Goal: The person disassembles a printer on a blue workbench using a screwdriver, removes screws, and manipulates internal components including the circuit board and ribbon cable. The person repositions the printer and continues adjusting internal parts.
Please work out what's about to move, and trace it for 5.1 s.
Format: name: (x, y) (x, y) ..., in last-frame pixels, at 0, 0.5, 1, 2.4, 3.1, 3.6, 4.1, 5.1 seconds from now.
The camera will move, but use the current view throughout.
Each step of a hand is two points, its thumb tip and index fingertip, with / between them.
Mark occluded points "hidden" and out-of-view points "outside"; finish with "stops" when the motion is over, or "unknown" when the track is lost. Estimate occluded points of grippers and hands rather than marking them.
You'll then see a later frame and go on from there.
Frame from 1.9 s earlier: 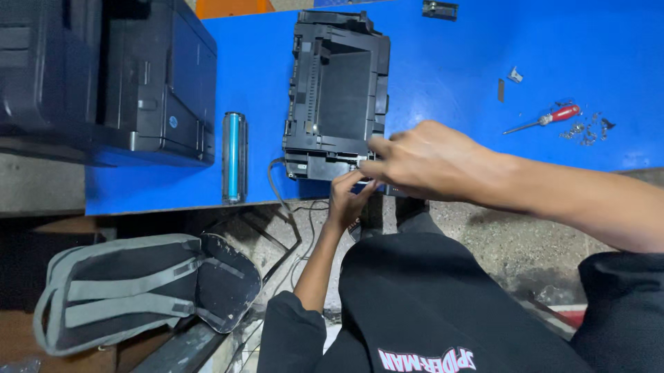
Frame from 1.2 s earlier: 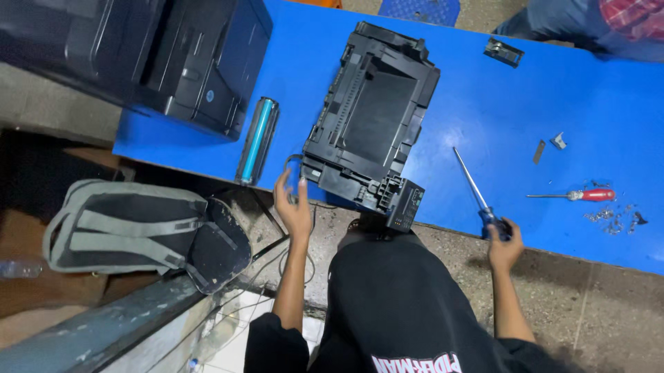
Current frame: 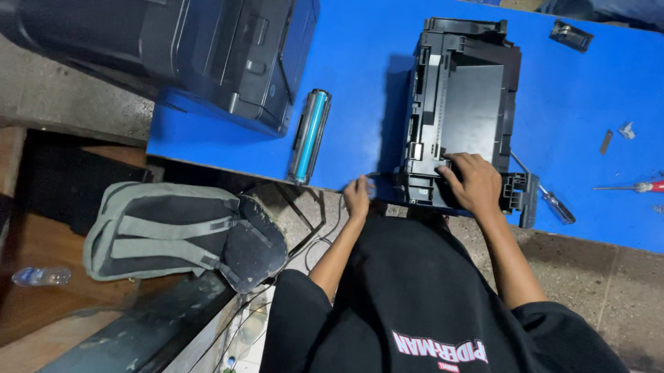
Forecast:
black printer chassis with green circuit board: (463, 116) (459, 122) (464, 125) (462, 116) (478, 144) (497, 131) (505, 125) (499, 118)
black power cord: (368, 182) (357, 186) (352, 187) hidden hidden hidden hidden hidden
left hand: (365, 169)/(371, 174) (370, 167)/(376, 176) (338, 173)/(344, 178) (411, 131)/(427, 132) (408, 152)/(440, 155) (466, 137)/(457, 104) (465, 128)/(455, 93) (465, 134)/(455, 96)
right hand: (441, 167)/(450, 158) (441, 167)/(449, 160) (444, 162)/(448, 160) (508, 166)/(497, 149) (547, 160)/(530, 148) (584, 125)/(556, 116) (561, 131)/(587, 119) (557, 126)/(562, 128)

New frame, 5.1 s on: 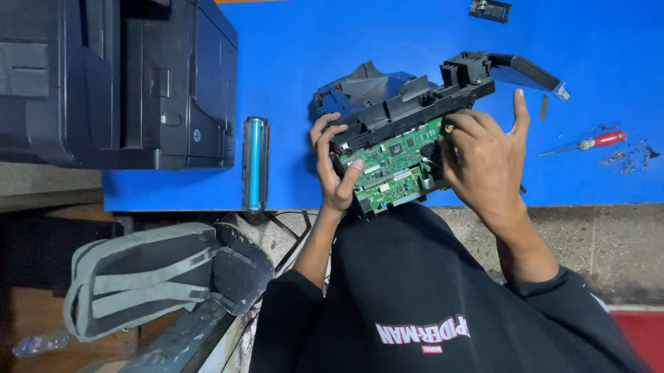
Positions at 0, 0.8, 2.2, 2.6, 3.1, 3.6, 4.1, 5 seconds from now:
black printer chassis with green circuit board: (394, 139) (393, 139) (412, 140) (412, 140) (411, 139) stops
white ribbon cable: hidden hidden (512, 136) (517, 132) (521, 132) (517, 133) (541, 141) (546, 142)
right hand: (445, 140)/(450, 141) (442, 143)/(446, 139) (469, 169)/(465, 169) (467, 170)/(462, 169) (488, 157)/(501, 154) (495, 154)/(507, 148) (483, 165)/(494, 162) (465, 169)/(476, 168)

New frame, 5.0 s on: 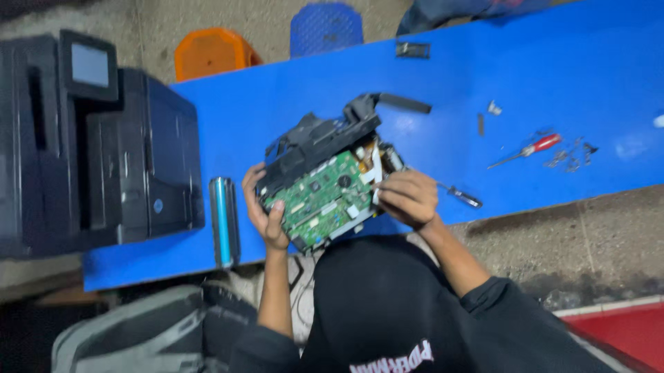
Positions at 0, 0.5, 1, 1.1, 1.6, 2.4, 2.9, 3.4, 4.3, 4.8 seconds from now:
black printer chassis with green circuit board: (324, 178) (326, 180) (323, 180) (321, 182) (322, 183) (324, 184) (324, 186) (322, 186) (320, 182) (308, 182)
white ribbon cable: (377, 168) (378, 167) (374, 159) (375, 157) (391, 158) (389, 148) (380, 150) (379, 160) (375, 166) (371, 171)
right hand: (373, 193)/(381, 191) (378, 195)/(383, 187) (386, 168)/(395, 169) (388, 161)/(399, 164) (388, 151)/(399, 152) (393, 145)/(400, 145) (387, 150)/(395, 149) (382, 163)/(391, 155) (384, 169)/(386, 159) (362, 174)/(376, 141)

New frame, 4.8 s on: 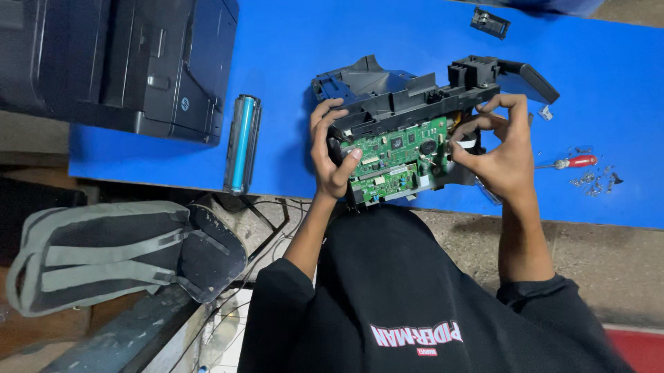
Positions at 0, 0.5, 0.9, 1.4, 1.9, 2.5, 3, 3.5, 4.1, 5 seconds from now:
black printer chassis with green circuit board: (396, 135) (395, 133) (394, 132) (394, 133) (396, 133) (396, 135) (405, 136) (403, 139) (411, 127) (401, 124)
white ribbon cable: (466, 144) (463, 142) (462, 141) hidden hidden (459, 139) (476, 126) (469, 112) (488, 128) (491, 120)
left hand: (358, 153)/(345, 113) (358, 155)/(347, 114) (358, 155)/(348, 114) (360, 155)/(349, 116) (361, 155)/(350, 116) (359, 153)/(347, 115) (356, 144)/(345, 107) (347, 145)/(341, 119) (353, 83)/(360, 66) (497, 124)/(500, 108)
right hand: (451, 144)/(489, 113) (451, 141)/(487, 112) (452, 140)/(485, 113) (447, 141)/(479, 108) (444, 139)/(477, 112) (466, 137)/(507, 117) (489, 134)/(530, 131) (482, 114)/(508, 101) (498, 136)/(530, 126) (483, 132)/(503, 132)

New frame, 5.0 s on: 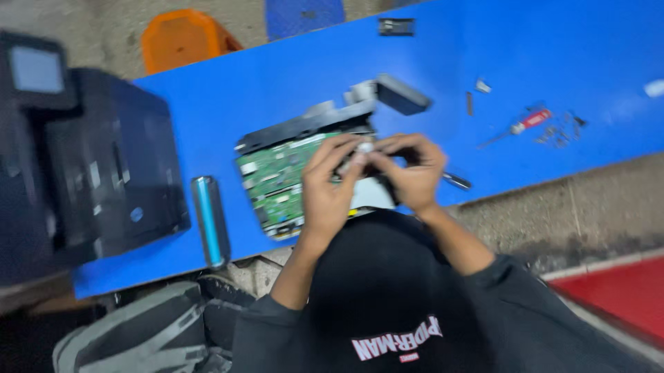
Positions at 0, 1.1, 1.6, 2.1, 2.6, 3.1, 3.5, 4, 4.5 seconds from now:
white ribbon cable: (365, 148) (368, 105) (376, 105) (370, 105) (370, 107) (367, 111) (361, 106) (355, 98) (351, 105)
small flat dark strip: (469, 103) (464, 109) (456, 125) (461, 130) (453, 138) (457, 131) (472, 101) (367, 93) (365, 107)
left hand: (361, 156)/(360, 141) (369, 109)/(364, 102) (376, 111)/(373, 103) (370, 110)/(368, 103) (369, 111)/(369, 107) (367, 115)/(367, 111) (366, 111)/(355, 102) (361, 108)/(356, 98) (359, 117)/(348, 100)
right hand: (372, 154)/(387, 149) (454, 132)/(462, 120) (454, 133)/(454, 122) (461, 134)/(458, 131) (457, 137)/(455, 132) (454, 137)/(457, 131) (467, 110)/(478, 102) (384, 98)/(377, 88) (378, 109)/(381, 104)

